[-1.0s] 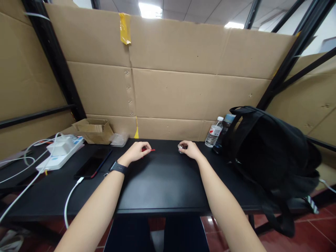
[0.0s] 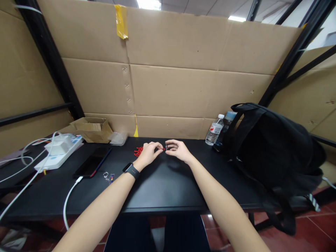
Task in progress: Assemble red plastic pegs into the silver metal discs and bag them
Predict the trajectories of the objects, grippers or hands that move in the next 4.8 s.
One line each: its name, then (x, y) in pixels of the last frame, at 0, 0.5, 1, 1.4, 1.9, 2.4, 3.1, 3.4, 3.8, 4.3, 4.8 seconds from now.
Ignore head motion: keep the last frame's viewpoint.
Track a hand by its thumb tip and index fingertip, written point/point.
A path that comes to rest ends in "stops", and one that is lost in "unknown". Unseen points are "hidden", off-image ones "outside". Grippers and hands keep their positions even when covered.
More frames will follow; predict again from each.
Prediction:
red plastic peg: (163, 148) (163, 148) (164, 149) (164, 149) (165, 150) (166, 152) (166, 156) stops
silver metal disc: (166, 147) (165, 147) (164, 147) (162, 147) (163, 149) (165, 156) (165, 159) stops
red plastic peg: hidden hidden hidden hidden hidden hidden hidden (146, 151) (148, 146) (159, 148) (161, 147)
silver metal disc: hidden hidden hidden hidden hidden hidden (181, 147) (181, 147) (180, 145) (164, 146) (163, 146)
left hand: (162, 150)/(163, 150) (162, 147)/(162, 147) (162, 148)/(162, 148) (161, 148)/(162, 148) (162, 149)/(163, 149) (166, 155)/(165, 155) (142, 151)/(145, 149) (144, 152)/(145, 153) (148, 145)/(149, 145) (160, 148)/(161, 148) (162, 148)/(162, 147)
right hand: (166, 153)/(165, 143) (165, 153)/(164, 142) (164, 153)/(164, 143) (162, 154)/(162, 144) (164, 149)/(165, 151) (166, 150)/(167, 152) (181, 150)/(180, 146) (181, 150)/(179, 147) (179, 148)/(178, 143) (163, 153)/(164, 141) (162, 153)/(162, 142)

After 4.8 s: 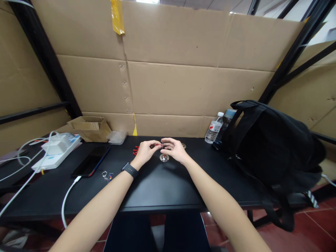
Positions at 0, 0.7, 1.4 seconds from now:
right hand: (161, 152)/(162, 141) (160, 152)/(164, 143) (163, 148)/(165, 151)

